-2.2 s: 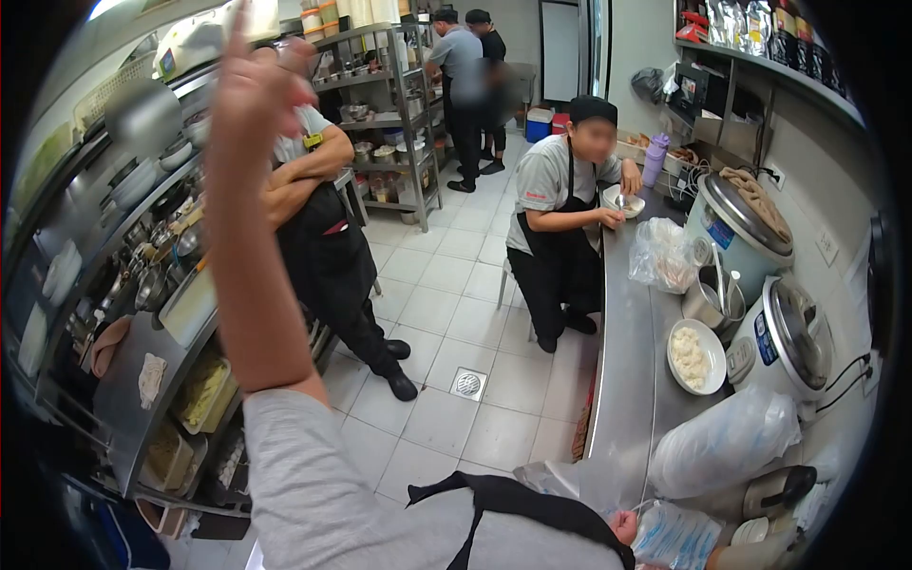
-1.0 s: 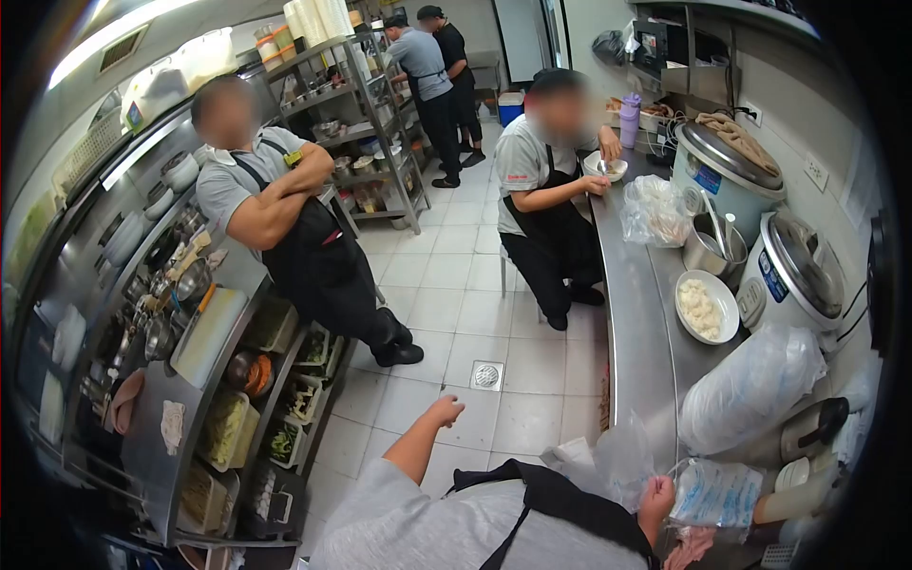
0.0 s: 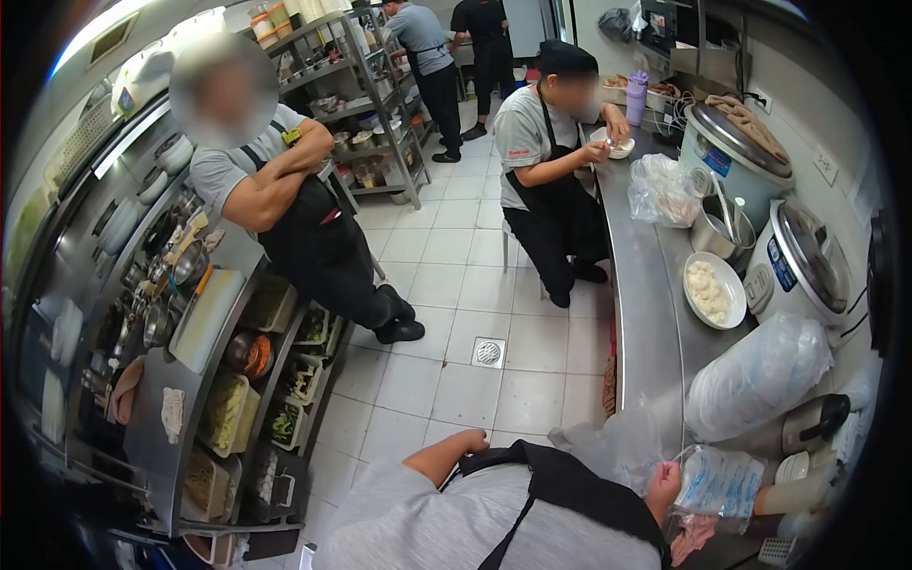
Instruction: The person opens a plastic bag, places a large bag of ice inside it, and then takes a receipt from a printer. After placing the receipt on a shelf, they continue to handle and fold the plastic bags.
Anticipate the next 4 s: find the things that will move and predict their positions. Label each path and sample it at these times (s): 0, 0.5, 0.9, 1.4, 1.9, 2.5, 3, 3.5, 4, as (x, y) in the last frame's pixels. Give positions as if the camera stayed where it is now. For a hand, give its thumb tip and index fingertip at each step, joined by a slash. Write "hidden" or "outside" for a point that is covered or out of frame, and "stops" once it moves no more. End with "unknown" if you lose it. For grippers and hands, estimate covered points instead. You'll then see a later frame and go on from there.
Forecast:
clear plastic bag: (621, 446) (620, 441) (629, 418) (644, 435) (676, 474) (631, 483) (625, 480) stops
left hand: (490, 447)/(483, 440) (559, 396)/(563, 380) (620, 471)/(642, 444) (630, 418)/(636, 411) (654, 450)/(655, 448) (617, 495)/(621, 501) (613, 502)/(615, 507) (603, 501)/(605, 506) (603, 502)/(605, 507)
right hand: (660, 465)/(662, 470) (658, 459)/(662, 458) (630, 458)/(632, 452) (663, 480)/(671, 470) (728, 498)/(711, 500) (680, 478)/(674, 475) (672, 477)/(665, 480) stops

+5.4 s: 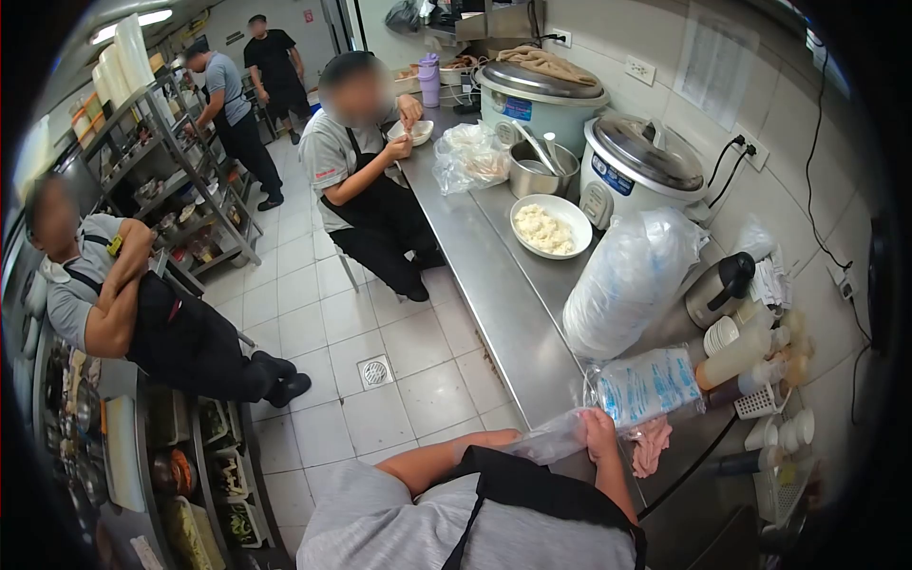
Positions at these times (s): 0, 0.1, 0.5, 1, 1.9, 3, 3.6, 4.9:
clear plastic bag: (544, 440) (546, 439) (553, 370) (651, 202) (642, 238) (629, 287) (636, 279) (627, 267)
large white filled plastic bag: (630, 284) (630, 284) (630, 284) (630, 284) (630, 284) (630, 284) (630, 284) (623, 264)
left hand: (528, 459)/(533, 461) (527, 461)/(529, 464) (521, 355)/(543, 361) (610, 200)/(635, 215) (606, 235)/(633, 243) (568, 296)/(573, 300) (578, 302)/(574, 304) (570, 299)/(572, 302)
right hand: (585, 411)/(578, 415) (586, 413)/(579, 415) (591, 409)/(579, 406) (705, 203)/(693, 198) (675, 257)/(664, 259) (648, 331)/(639, 332) (633, 325)/(629, 326) (635, 213)/(656, 206)

